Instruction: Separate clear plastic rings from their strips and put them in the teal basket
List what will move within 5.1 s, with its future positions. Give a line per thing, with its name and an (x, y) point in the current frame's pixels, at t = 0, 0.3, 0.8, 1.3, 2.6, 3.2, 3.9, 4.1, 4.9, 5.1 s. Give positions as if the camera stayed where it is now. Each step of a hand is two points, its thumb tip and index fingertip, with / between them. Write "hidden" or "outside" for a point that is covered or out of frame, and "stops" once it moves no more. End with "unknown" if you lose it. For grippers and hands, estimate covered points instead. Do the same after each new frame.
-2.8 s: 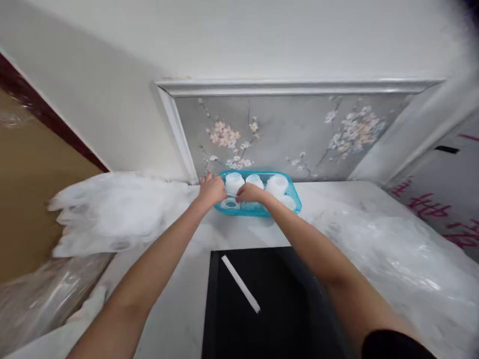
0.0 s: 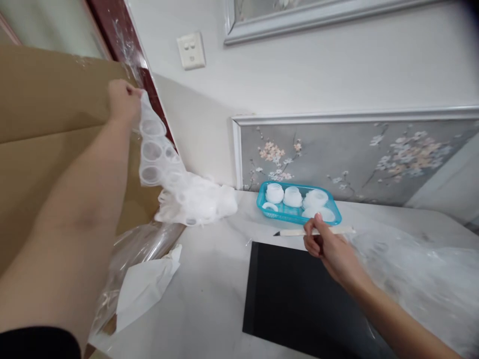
white craft knife: (308, 232) (333, 236) (347, 261) outside (369, 241) (339, 290) (288, 275) (287, 275) (276, 285) (261, 295)
clear plastic sheet of rings: (156, 150) (173, 104) outside (346, 228) (301, 274) (297, 296) (298, 290) stops
left hand: (150, 100)/(147, 103) (164, 28)/(161, 42) (316, 225)/(284, 228) (309, 182)/(285, 181) (263, 204)/(259, 204) (260, 270)/(261, 257) (253, 303)/(252, 265) (253, 304)/(252, 266) (259, 314)/(254, 262) (259, 309)/(254, 261)
right hand: (315, 215)/(309, 236) (319, 224)/(318, 237) (316, 266)/(335, 261) outside (358, 244)/(358, 245) (337, 279)/(309, 274) (267, 277)/(266, 280) (266, 277)/(266, 278) (261, 286)/(256, 284) (261, 280)/(254, 281)

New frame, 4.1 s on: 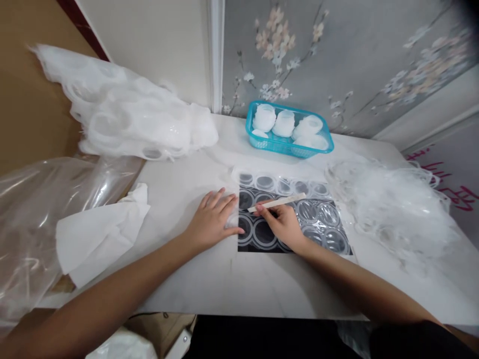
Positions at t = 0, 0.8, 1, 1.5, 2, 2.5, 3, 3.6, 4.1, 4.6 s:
white craft knife: (278, 202) (266, 213) (250, 223) (298, 205) (295, 198) (297, 199) (294, 201) (294, 206) (274, 228) (320, 204)
left hand: (243, 231)/(239, 199) (249, 237)/(242, 195) (250, 234)/(242, 194) (249, 209)/(243, 196) (244, 195)/(242, 198) (252, 210)/(251, 206) (264, 226)/(257, 197) (265, 228)/(256, 191) (264, 226)/(258, 193) (268, 209)/(268, 201)
right hand: (258, 208)/(256, 207) (253, 215)/(246, 215) (252, 211)/(243, 212) (281, 209)/(272, 212) (282, 206)/(272, 211) (277, 210)/(270, 210) (276, 211)/(269, 209) (275, 214)/(268, 211) (275, 215)/(266, 213) (298, 210)/(292, 211)

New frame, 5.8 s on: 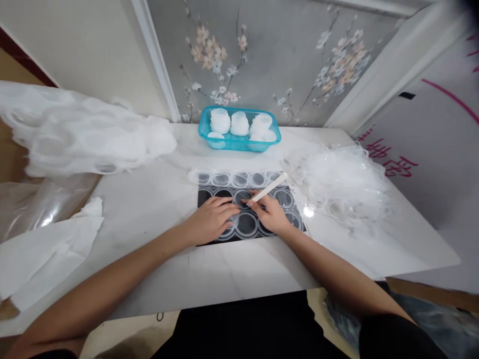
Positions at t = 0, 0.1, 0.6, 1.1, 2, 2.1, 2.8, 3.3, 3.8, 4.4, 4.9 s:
white craft knife: (267, 189) (268, 190) (297, 174) (283, 198) (312, 190) (331, 187) (314, 202) (354, 203) (391, 197) (359, 223) (389, 211)
left hand: (234, 221)/(240, 214) (233, 225)/(243, 217) (231, 223)/(242, 220) (261, 221)/(263, 216) (259, 225)/(254, 224) (264, 219)/(256, 221) (268, 205)/(266, 202) (303, 173)/(299, 175) (297, 192)/(294, 187) (304, 192)/(303, 185) (350, 169)/(348, 170)
right hand: (250, 201)/(248, 196) (251, 201)/(248, 199) (276, 180)/(269, 180) (271, 203)/(265, 203) (296, 194)/(294, 198) (305, 190)/(302, 195) (294, 195)/(287, 191) (330, 185)/(321, 183) (365, 182)/(353, 179) (333, 221)/(323, 220) (356, 202)/(345, 201)

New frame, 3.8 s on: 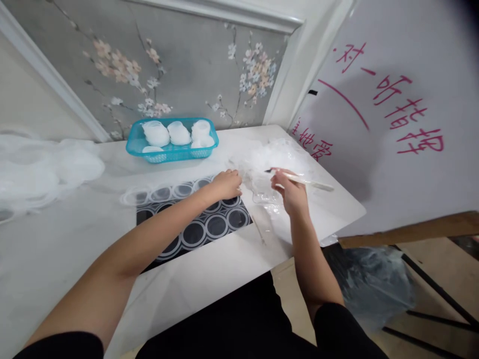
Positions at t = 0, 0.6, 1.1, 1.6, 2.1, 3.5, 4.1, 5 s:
white craft knife: (299, 181) (286, 207) (306, 191) (301, 210) (234, 192) hidden (233, 194) (245, 198)
left hand: (241, 192)/(239, 187) (246, 190)/(247, 184) (272, 163)/(273, 164) (238, 192)/(242, 188) (210, 239)/(216, 231) (281, 182)/(280, 176) (210, 234)/(213, 224) (230, 234)/(229, 215)
right hand: (280, 173)/(274, 172) (266, 212)/(262, 212) (283, 190)/(278, 190) (270, 209)/(265, 208) (214, 203)/(215, 207) unknown

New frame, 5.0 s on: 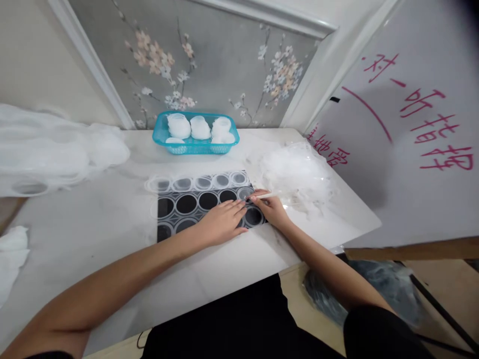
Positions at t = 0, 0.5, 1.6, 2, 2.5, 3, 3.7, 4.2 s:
white craft knife: (264, 196) (263, 198) (269, 166) (246, 163) (239, 152) (178, 203) (179, 211) (210, 207)
clear plastic sheet of rings: (208, 204) (209, 205) (207, 210) (207, 208) (200, 195) (196, 198) (186, 197) (195, 197)
left hand: (247, 230)/(245, 211) (250, 233)/(247, 214) (193, 183)/(190, 166) (161, 189)/(149, 187) (157, 177)/(145, 169) (161, 247)/(157, 242) (170, 255)/(160, 240) (181, 258)/(181, 238)
right hand: (252, 200)/(248, 202) (251, 200)/(247, 203) (254, 172)/(251, 174) (240, 178)/(241, 180) (228, 163)/(227, 165) (157, 224)/(156, 227) (165, 200)/(160, 202) (186, 222)/(184, 224)

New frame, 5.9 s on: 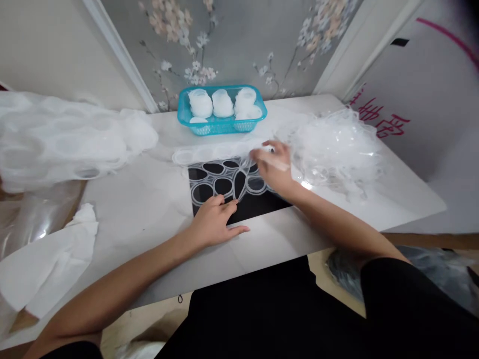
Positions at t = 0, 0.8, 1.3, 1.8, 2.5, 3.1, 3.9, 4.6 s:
white craft knife: (264, 150) (283, 157) (279, 162) (282, 160) (282, 157) (275, 184) (310, 141) (306, 176)
left hand: (248, 230)/(237, 206) (244, 179)/(239, 164) (235, 174)/(235, 170) (217, 169)/(214, 170) (246, 173)/(247, 170) (244, 215)/(250, 220) (246, 210)/(244, 214) (264, 198)/(267, 192)
right hand: (252, 169)/(245, 169) (261, 162)/(255, 166) (259, 164)/(254, 168) (264, 161)/(258, 164) (265, 163)/(258, 166) (262, 188)/(258, 192) (282, 148)/(272, 152) (286, 182)/(278, 187)

